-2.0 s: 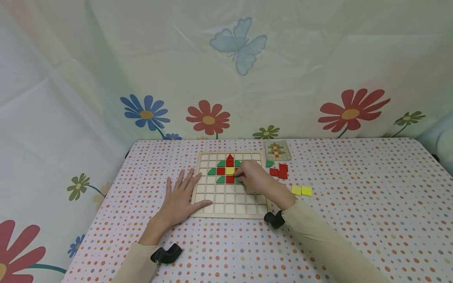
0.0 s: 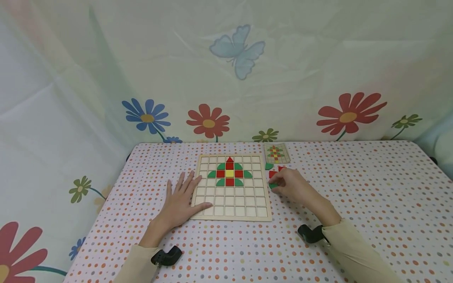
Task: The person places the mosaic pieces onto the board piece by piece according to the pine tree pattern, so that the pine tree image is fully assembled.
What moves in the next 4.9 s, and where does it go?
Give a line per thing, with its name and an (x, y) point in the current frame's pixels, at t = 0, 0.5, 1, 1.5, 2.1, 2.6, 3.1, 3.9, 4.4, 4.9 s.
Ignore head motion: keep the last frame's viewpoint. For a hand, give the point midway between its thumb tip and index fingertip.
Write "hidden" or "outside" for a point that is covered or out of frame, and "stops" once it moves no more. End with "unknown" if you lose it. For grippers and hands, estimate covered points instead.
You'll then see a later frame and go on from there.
green quarter-circle mosaic piece: (273, 186) (273, 185) (273, 185) (264, 182) (227, 190) (210, 189) stops
right hand: (280, 189) (281, 189) (280, 189) (271, 185) (234, 189) (219, 187) (220, 189) (219, 189) (241, 191) (283, 178)

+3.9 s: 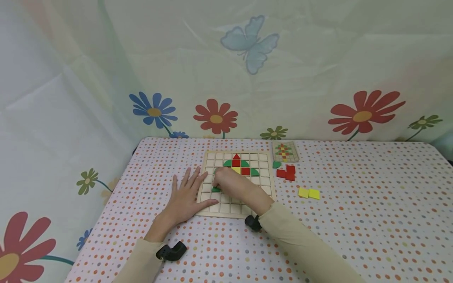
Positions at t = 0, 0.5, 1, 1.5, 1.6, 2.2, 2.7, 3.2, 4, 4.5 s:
red square mosaic piece: (290, 177) (290, 177) (290, 177) (290, 176) (289, 176) (290, 178) (290, 178) (291, 178) (262, 177) (226, 183)
right hand: (225, 187) (246, 190) (291, 177) (297, 178) (297, 179) (298, 180) (297, 180) (298, 181) (271, 178) (233, 181)

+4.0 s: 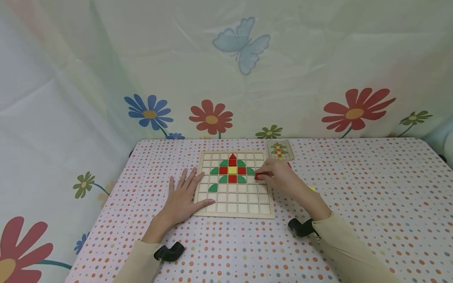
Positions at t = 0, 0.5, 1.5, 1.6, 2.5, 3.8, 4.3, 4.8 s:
red square mosaic piece: (258, 176) (223, 183) (222, 187) stops
yellow square mosaic piece: (299, 190) (299, 190) (299, 190) (299, 190) hidden (299, 188) (297, 186) (255, 184)
right hand: (267, 177) (230, 181) (229, 186) (229, 187) (270, 190) (304, 191) (302, 189) (263, 181)

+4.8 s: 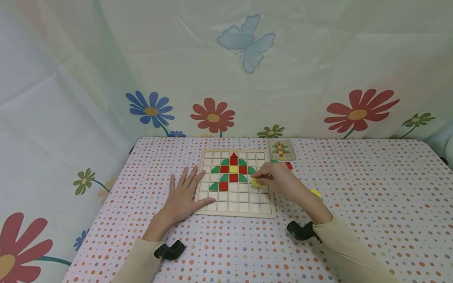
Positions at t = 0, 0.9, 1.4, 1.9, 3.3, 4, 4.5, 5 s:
yellow square mosaic piece: (256, 183) (233, 187) stops
red square mosaic piece: (289, 165) (289, 165) (289, 165) (289, 165) (287, 166) (290, 174) (292, 175) (280, 176)
right hand: (264, 180) (241, 185) (241, 186) (241, 188) (294, 168) (296, 176) (298, 178) (286, 179)

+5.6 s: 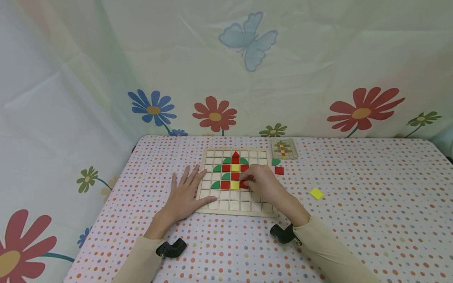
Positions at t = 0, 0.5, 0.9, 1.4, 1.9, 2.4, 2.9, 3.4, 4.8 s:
green quarter-circle mosaic piece: (276, 162) (276, 162) (276, 162) (276, 162) (276, 161) (276, 161) (276, 161) (273, 166) (257, 179)
right hand: (253, 183) (253, 184) (253, 184) (255, 185) (272, 169) (281, 162) (282, 163) (280, 168) (264, 182)

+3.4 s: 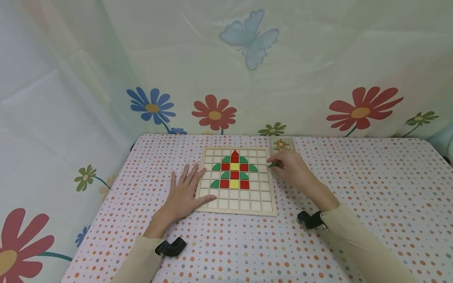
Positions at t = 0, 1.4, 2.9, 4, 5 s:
green quarter-circle mosaic piece: (273, 165) (256, 178) (253, 186) stops
red square mosaic piece: (279, 170) (279, 170) (279, 170) (282, 168) (262, 172)
right hand: (280, 167) (264, 181) (262, 184) (289, 170) (270, 175)

